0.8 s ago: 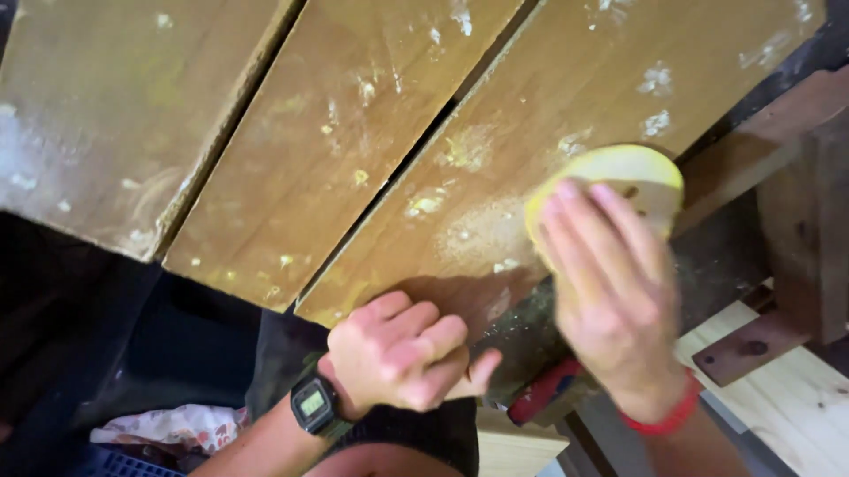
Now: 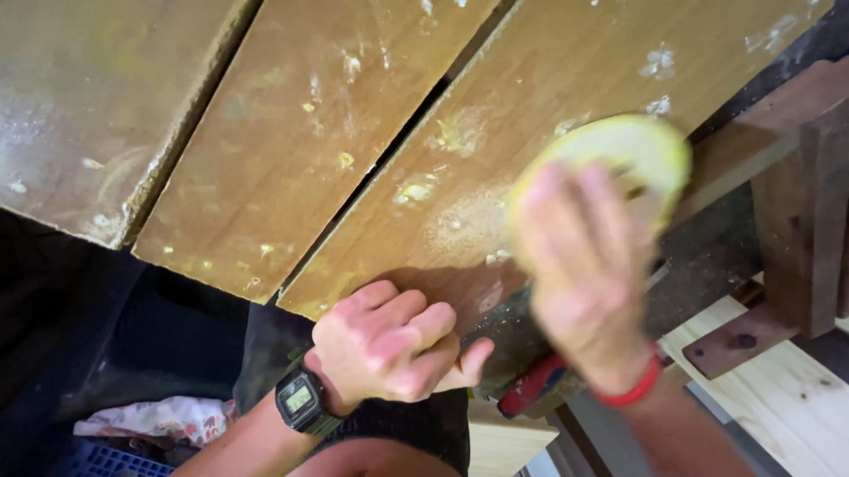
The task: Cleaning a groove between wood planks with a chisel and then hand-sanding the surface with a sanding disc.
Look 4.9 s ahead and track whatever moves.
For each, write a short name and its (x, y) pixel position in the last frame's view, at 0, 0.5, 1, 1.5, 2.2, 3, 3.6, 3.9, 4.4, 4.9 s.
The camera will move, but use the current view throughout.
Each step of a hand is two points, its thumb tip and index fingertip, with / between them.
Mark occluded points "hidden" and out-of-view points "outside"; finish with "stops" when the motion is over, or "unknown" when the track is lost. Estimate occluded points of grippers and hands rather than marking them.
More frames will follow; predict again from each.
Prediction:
yellow sanding disc with holes: (600, 189) (591, 194) (568, 208) (564, 210) (578, 188) (552, 220) (592, 211) (583, 198) (591, 197) (589, 206)
right hand: (550, 219)/(530, 197) (542, 234)/(517, 204) (515, 250)/(493, 224) (508, 252)/(485, 224) (517, 228)/(500, 209) (521, 258)/(479, 235) (550, 241)/(523, 226) (538, 224)/(513, 207) (539, 224)/(525, 209) (528, 230)/(524, 220)

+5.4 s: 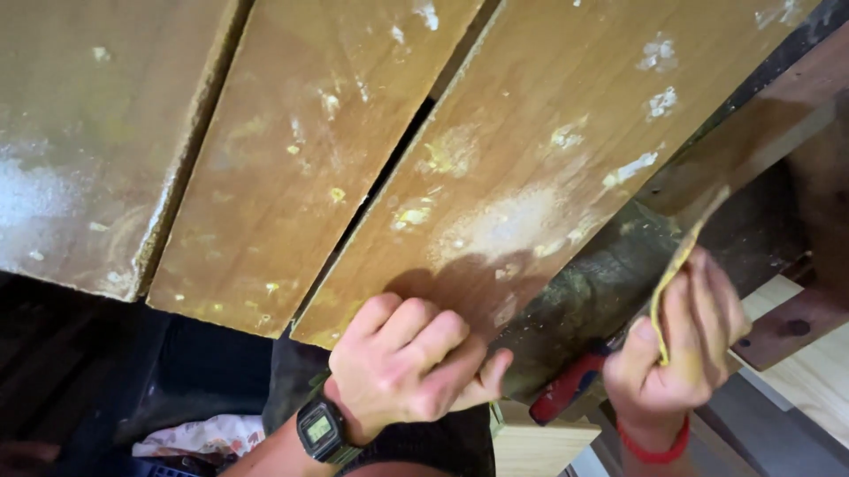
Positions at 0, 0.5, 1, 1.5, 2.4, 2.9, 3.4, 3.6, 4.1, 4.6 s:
yellow sanding disc with holes: (679, 265) (620, 273) stops
left hand: (513, 351)/(471, 341) (534, 431)/(550, 354) (502, 384)/(520, 361) (496, 369)/(505, 372) (533, 404)/(497, 373) (544, 471)/(496, 412) unknown
right hand: (651, 315)/(669, 275) (584, 345)/(608, 287) (538, 313)/(533, 228) (496, 336)/(486, 258) (532, 307)/(515, 226) (682, 402)/(682, 409) outside outside/(703, 460) outside outside

